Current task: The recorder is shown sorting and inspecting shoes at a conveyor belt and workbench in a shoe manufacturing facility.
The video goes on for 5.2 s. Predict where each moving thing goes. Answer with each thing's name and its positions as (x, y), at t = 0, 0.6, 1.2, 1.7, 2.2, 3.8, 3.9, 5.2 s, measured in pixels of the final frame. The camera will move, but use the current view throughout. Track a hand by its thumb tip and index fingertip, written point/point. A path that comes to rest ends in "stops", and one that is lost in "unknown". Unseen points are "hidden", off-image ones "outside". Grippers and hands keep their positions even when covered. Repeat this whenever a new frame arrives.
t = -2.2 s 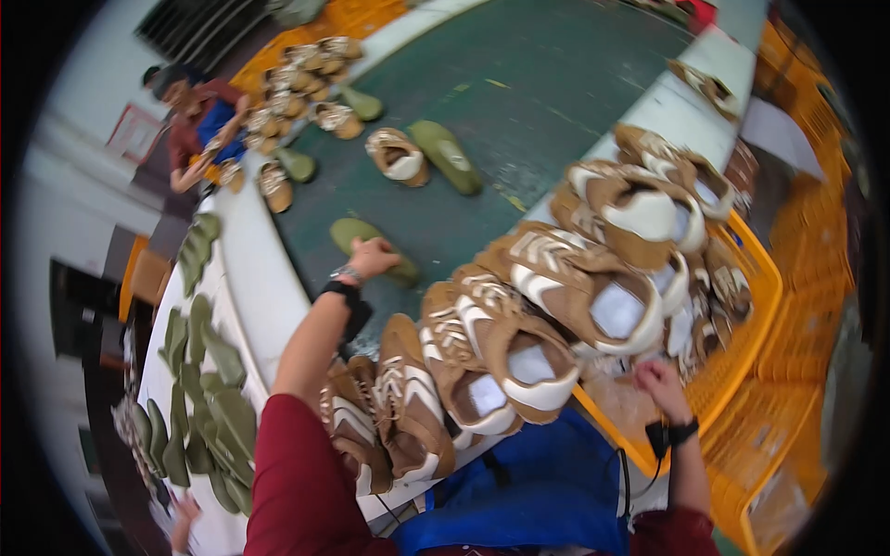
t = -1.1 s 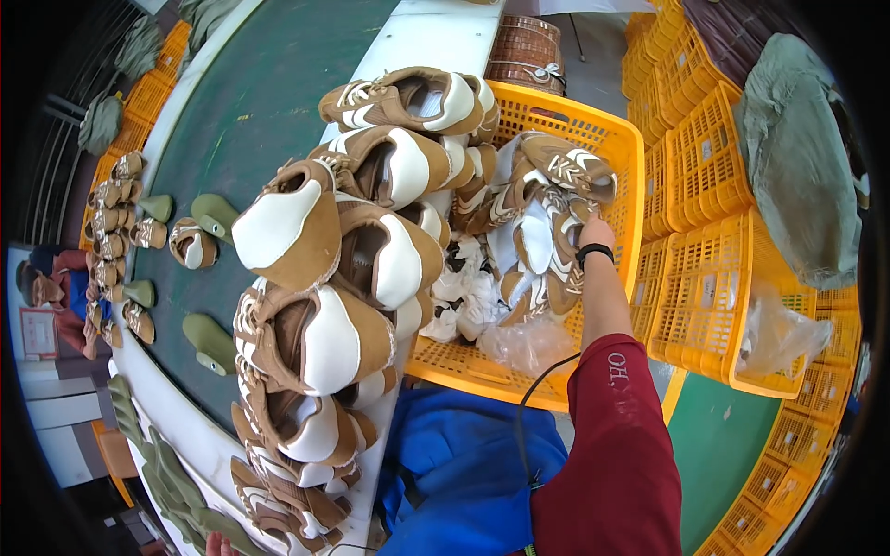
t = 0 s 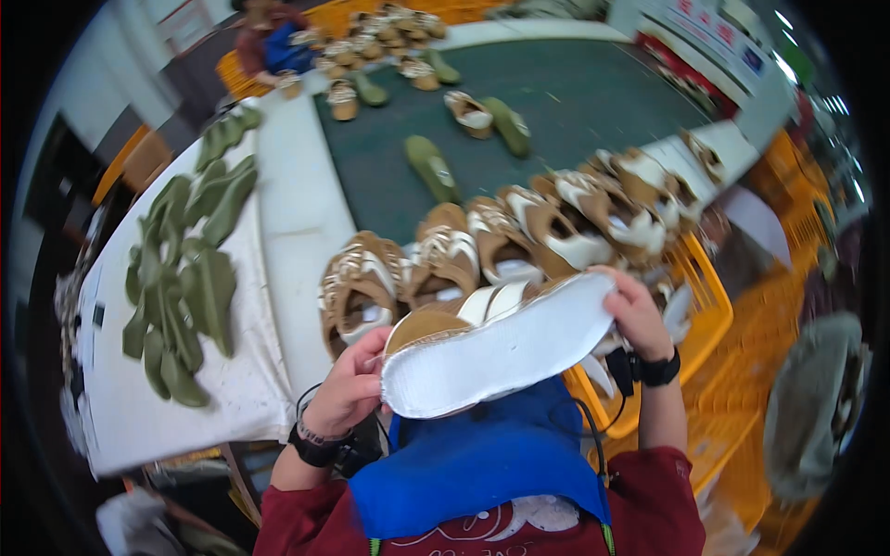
brown and white sneaker: (494, 343) (290, 133) (290, 133) (290, 133) (290, 133) hidden hidden hidden
brown and white sneaker: hidden hidden (666, 318) (661, 324) (603, 300) (394, 140) (406, 137) (406, 137)
left hand: (386, 379)/(404, 325) (273, 202)/(263, 175) (225, 272)/(223, 251) (289, 264)/(283, 233) (477, 372)/(491, 313) (387, 166)/(374, 132) (379, 162)/(370, 128) (444, 331)/(447, 294)
right hand: (607, 298)/(590, 280) (666, 318)/(659, 315) (680, 319)/(690, 319) (688, 325)/(685, 323) (678, 281)/(664, 253) (600, 364)/(601, 364) (603, 357)/(604, 356) (672, 356)/(679, 339)

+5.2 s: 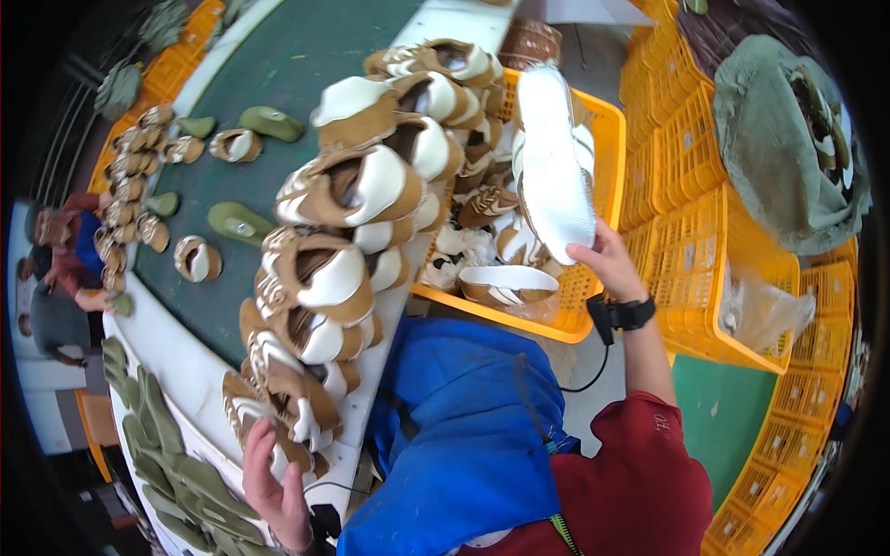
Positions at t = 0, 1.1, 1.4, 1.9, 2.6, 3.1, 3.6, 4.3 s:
brown and white sneaker: (553, 164) (171, 493) (94, 423) stops
green shoe last: (211, 489) (211, 489) (211, 489) (209, 480) (228, 489) (193, 407) (214, 317) (215, 301)
left hand: (293, 465)/(270, 435) (219, 474)/(207, 462) (194, 408)/(169, 409) (241, 490)/(227, 493) (251, 510)/(243, 510) (202, 401)/(189, 397) (228, 334)/(218, 317) (294, 467)/(283, 437)
right hand: (569, 249)/(566, 217) (380, 298)/(365, 279) (408, 267)/(397, 251) (396, 263)/(389, 250) (416, 250)/(408, 240) (442, 245)/(436, 239) (510, 256)/(506, 253) (521, 288)/(547, 278)

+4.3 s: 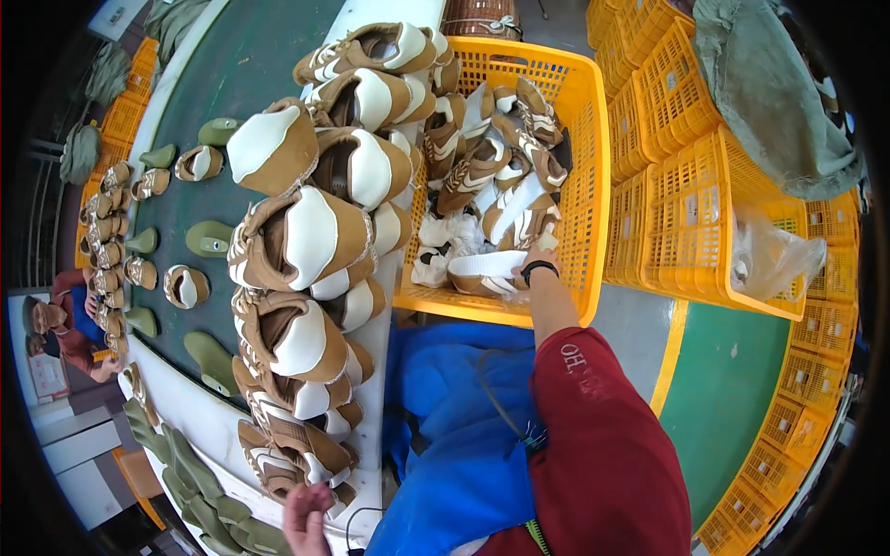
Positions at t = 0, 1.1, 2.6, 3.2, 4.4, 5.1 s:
brown and white sneaker: (494, 272) (532, 264) (209, 510) (188, 367) (187, 349) (187, 349)
brown and white sneaker: hidden hidden hidden hidden (505, 139) (398, 290)
left hand: (317, 513)/(301, 486) (376, 493)/(355, 457) (244, 515)/(230, 511) (208, 371)/(196, 360) outside (408, 505)/(317, 491)
right hand: (517, 267)/(543, 251) (613, 235)/(594, 225) (399, 393)/(379, 386) (505, 248)/(505, 252) (484, 165)/(486, 165) (437, 389)/(409, 402)

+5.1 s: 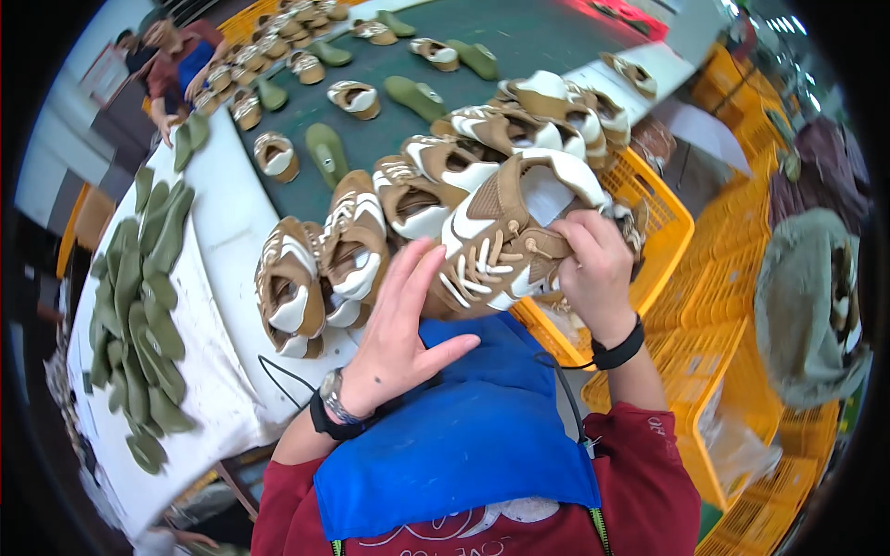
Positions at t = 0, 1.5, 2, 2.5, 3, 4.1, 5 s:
brown and white sneaker: (508, 236) (358, 284) (271, 279) (226, 143) stops
brown and white sneaker: hidden hidden hidden hidden (558, 248) (610, 262) (303, 271)
left hand: (460, 332)/(428, 245) (277, 272)/(319, 246) (229, 293)/(247, 273) (183, 220)/(189, 215) (147, 330)/(155, 336) (187, 362)/(188, 363) (299, 312)/(308, 274)
right hand: (567, 249)/(558, 236) (360, 287)/(329, 243) (369, 265)/(351, 236) (592, 233)/(587, 226) (585, 250)/(585, 249) (604, 267)/(596, 272) (375, 292)/(357, 222)

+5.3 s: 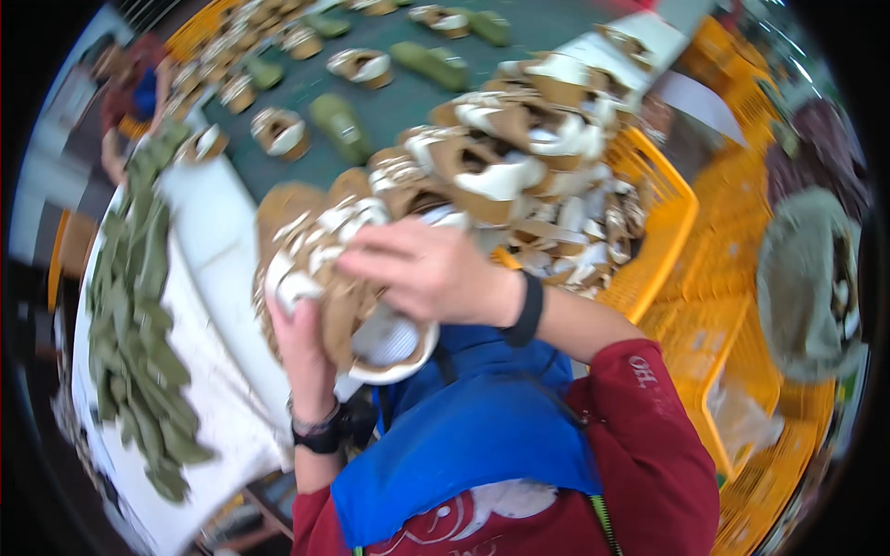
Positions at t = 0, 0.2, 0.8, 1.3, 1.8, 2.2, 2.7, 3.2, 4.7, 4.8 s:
brown and white sneaker: (341, 285) (344, 274) (404, 347) (418, 362) (418, 362) (367, 319) (430, 368) (436, 361) (336, 263) (333, 251)
left hand: (296, 307)/(290, 271) (354, 326)/(308, 268) (301, 311)/(304, 299) (310, 328)/(318, 316) (310, 329)/(319, 317) (291, 320)/(283, 307) (312, 338)/(305, 314) (313, 326)/(302, 315) (277, 294)/(301, 260) (279, 295)/(298, 261)
right hand: (389, 283)/(350, 263) (375, 272)/(344, 248) (356, 294)/(349, 280) (364, 302)/(357, 286) (365, 304)/(358, 287) (347, 298)/(323, 270) (382, 319)/(371, 293) unknown

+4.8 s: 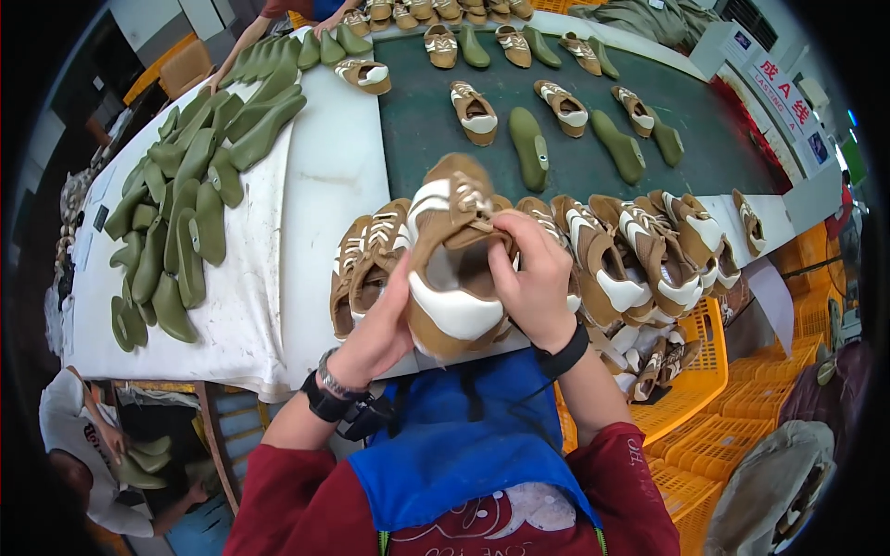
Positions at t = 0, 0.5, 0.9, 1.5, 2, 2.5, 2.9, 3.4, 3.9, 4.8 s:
brown and white sneaker: (455, 257) (329, 181) (326, 81) (326, 81) (326, 81) (326, 81) (326, 81) (326, 81) (326, 81) hidden
brown and white sneaker: hidden hidden hidden (591, 346) (675, 362) (403, 301) (266, 113) (281, 57) stops
green shoe last: hidden hidden hidden (261, 325) (261, 325) (261, 325) (261, 325) (256, 324) (279, 305) (303, 229)
left hand: (412, 272)/(429, 249) (328, 215)/(311, 191) (330, 147)/(317, 142) (243, 227)/(240, 217) (312, 237)/(312, 217) (413, 363)/(463, 312) (213, 123)/(273, 108) (230, 341)/(222, 314) (246, 324)/(232, 305) (268, 243)/(280, 251)
right hand: (496, 245)/(496, 223) (544, 300)/(549, 272) (657, 345)/(655, 341) (609, 363)/(606, 372) (671, 407)/(678, 402) (466, 387)/(454, 359) (499, 360)/(505, 317) (526, 352)/(525, 327) (522, 356)/(520, 340) (545, 363)/(544, 350)

